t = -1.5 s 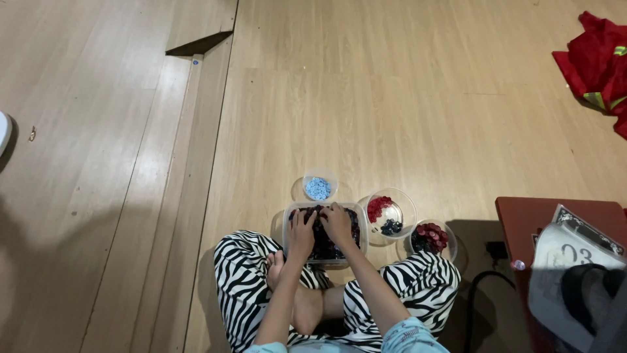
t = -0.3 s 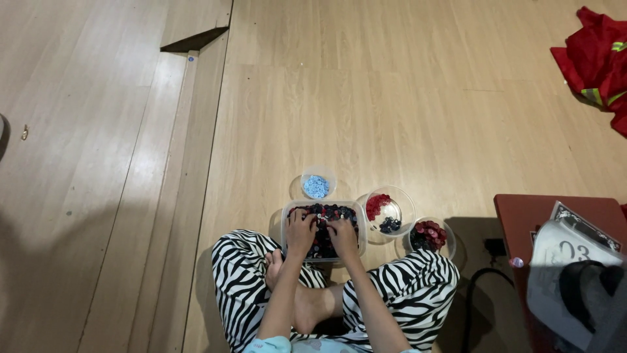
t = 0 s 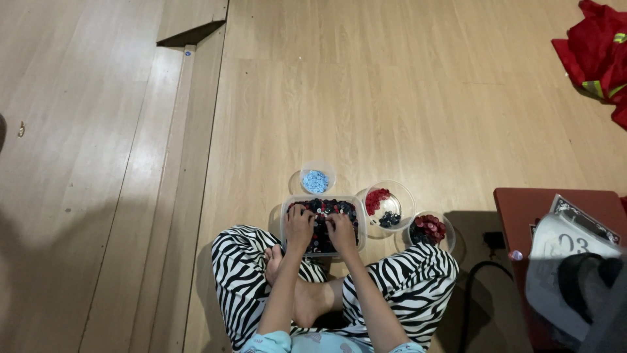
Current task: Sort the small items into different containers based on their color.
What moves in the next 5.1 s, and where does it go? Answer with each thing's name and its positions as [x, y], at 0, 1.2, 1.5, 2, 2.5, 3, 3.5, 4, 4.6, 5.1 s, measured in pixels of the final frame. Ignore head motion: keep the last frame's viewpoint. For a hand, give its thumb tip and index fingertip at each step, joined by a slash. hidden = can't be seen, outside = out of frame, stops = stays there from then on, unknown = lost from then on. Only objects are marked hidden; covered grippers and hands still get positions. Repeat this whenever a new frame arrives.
small red button: hidden [321, 217] [323, 216] [368, 196] [375, 187] hidden hidden hidden hidden hidden
left hand: [313, 216]/[311, 217] [319, 217]/[323, 213] [320, 219]/[325, 213] [313, 219]/[314, 209] [297, 221]/[303, 216] [300, 220]/[303, 216] [295, 211]/[297, 207] [295, 214]/[295, 209] [313, 218]/[311, 210] [320, 220]/[319, 215]
right hand: [326, 222]/[326, 220] [322, 219]/[322, 217] [324, 217]/[324, 213] [364, 198]/[365, 195] [375, 189]/[375, 185] [331, 215]/[326, 211] [312, 224]/[308, 216] [306, 228]/[310, 223] [324, 209]/[322, 208] [319, 219]/[319, 214]

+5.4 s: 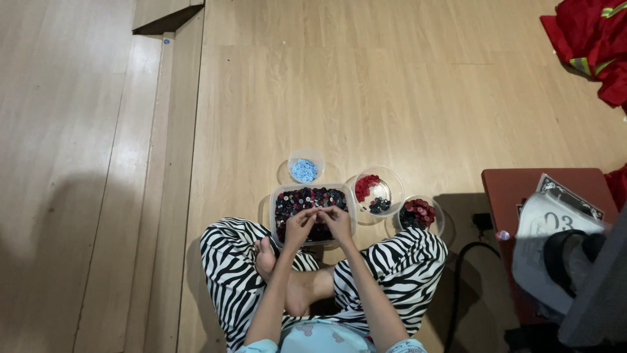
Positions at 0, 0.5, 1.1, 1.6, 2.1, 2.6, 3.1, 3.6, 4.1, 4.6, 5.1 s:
small red button: [319, 209] [369, 188] hidden hidden hidden hidden hidden hidden hidden hidden hidden
small red button: hidden hidden [301, 205] [302, 208] [305, 208] [308, 209] [310, 209] [313, 212] [321, 207] [311, 210] [355, 192]
left hand: [315, 215]/[320, 208] [313, 204]/[314, 198] [302, 205]/[300, 205] [300, 210]/[300, 208] [305, 210]/[304, 207] [307, 211]/[306, 207] [305, 210]/[306, 206] [307, 210]/[308, 206] [308, 210]/[308, 207] [308, 213]/[308, 207] [302, 212]/[298, 204]
right hand: [316, 212]/[318, 208] [367, 188]/[368, 185] [339, 193]/[339, 191] [326, 200]/[327, 191] [325, 200]/[324, 197] [312, 210]/[310, 207] [314, 210]/[312, 205] [314, 211]/[315, 209] [322, 207]/[323, 202] [309, 212]/[309, 208] [350, 196]/[348, 196]

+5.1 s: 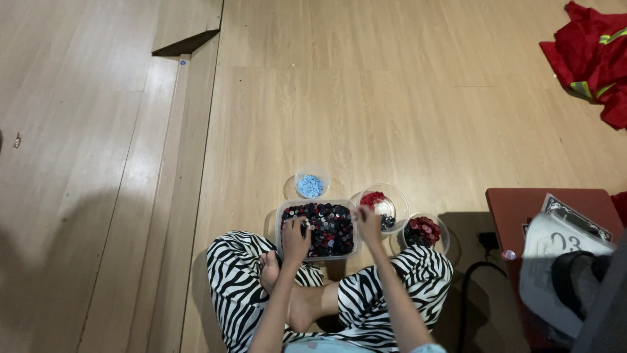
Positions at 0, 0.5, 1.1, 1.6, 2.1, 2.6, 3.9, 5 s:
small red button: hidden hidden [314, 223] [320, 222] [320, 219] [327, 217] hidden hidden
left hand: [308, 226]/[305, 218] [301, 224]/[297, 215] [308, 223]/[314, 218] [315, 225]/[319, 218] [316, 229]/[319, 219] [302, 224]/[306, 215] [304, 229]/[309, 224] [305, 231]/[309, 227]
right hand: [356, 212]/[354, 211] [363, 199]/[364, 196] [329, 219]/[324, 214] [318, 223]/[318, 220] [318, 223]/[319, 221] [324, 216]/[325, 215] [353, 209]/[356, 201] [367, 209]/[365, 202]

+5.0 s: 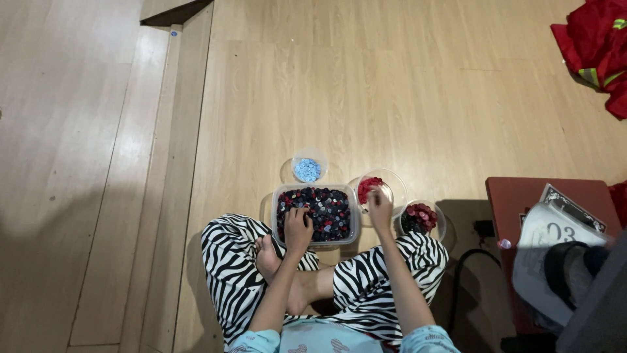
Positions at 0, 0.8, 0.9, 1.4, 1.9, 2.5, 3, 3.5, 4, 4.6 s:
small red button: hidden hidden hidden hidden hidden [317, 219] [314, 213] [330, 206] [366, 184] hidden
left hand: [305, 216]/[308, 212] [317, 220]/[316, 219] [315, 218]/[314, 217] [316, 225]/[315, 224] [319, 225]/[315, 225] [317, 217]/[313, 221] [312, 212]/[313, 212] [307, 210]/[309, 206] [307, 213]/[307, 202] [315, 218]/[316, 208]
right hand: [368, 196]/[366, 188] [331, 223]/[333, 222] [332, 222]/[333, 220] [330, 223]/[329, 221] [356, 199]/[359, 196] [379, 190]/[378, 183] [317, 218]/[316, 212] [327, 207]/[327, 208] [363, 189]/[367, 180] [329, 210]/[331, 211]

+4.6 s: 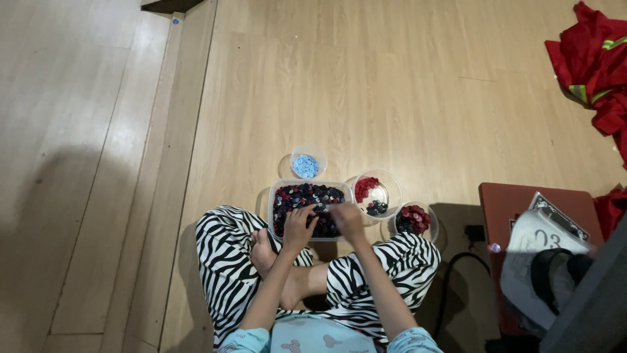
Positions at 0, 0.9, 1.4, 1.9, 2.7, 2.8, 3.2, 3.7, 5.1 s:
small black button: hidden hidden hidden [307, 209] [316, 214] [320, 213] [382, 206] hidden hidden
left hand: [315, 216]/[316, 206] [310, 219]/[312, 216] [308, 216]/[302, 206] [307, 210]/[306, 209] [312, 208]/[313, 212] [306, 205]/[307, 206] [307, 213]/[305, 206] [315, 219]/[312, 218] [320, 224]/[315, 219]
right hand: [328, 209]/[330, 210] [370, 207]/[370, 204] [373, 195]/[373, 192] [338, 205]/[337, 200] [317, 216]/[317, 214] [318, 214]/[319, 212] [374, 203]/[376, 203] [337, 213]/[334, 208] [368, 188]/[371, 186]

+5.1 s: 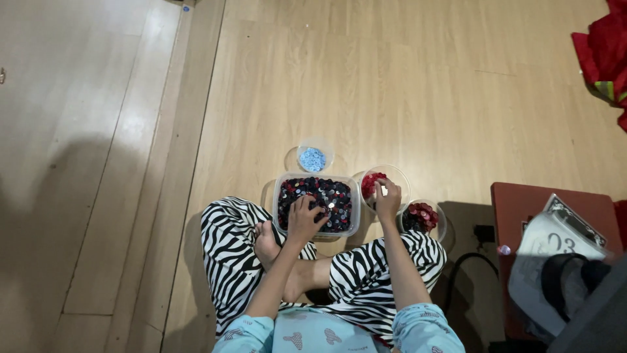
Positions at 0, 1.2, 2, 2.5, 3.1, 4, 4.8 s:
left hand: [326, 218]/[320, 213] [312, 209]/[316, 210] [319, 212]/[316, 210] [318, 212]/[316, 211] [314, 209]/[316, 209] [309, 191]/[299, 193] [308, 203]/[311, 201]
right hand: [375, 182]/[378, 181] [330, 216]/[329, 212] [372, 185]/[374, 185] [370, 198]/[363, 196] [369, 193]/[366, 184] [323, 181]/[325, 184] [336, 200]/[335, 201]

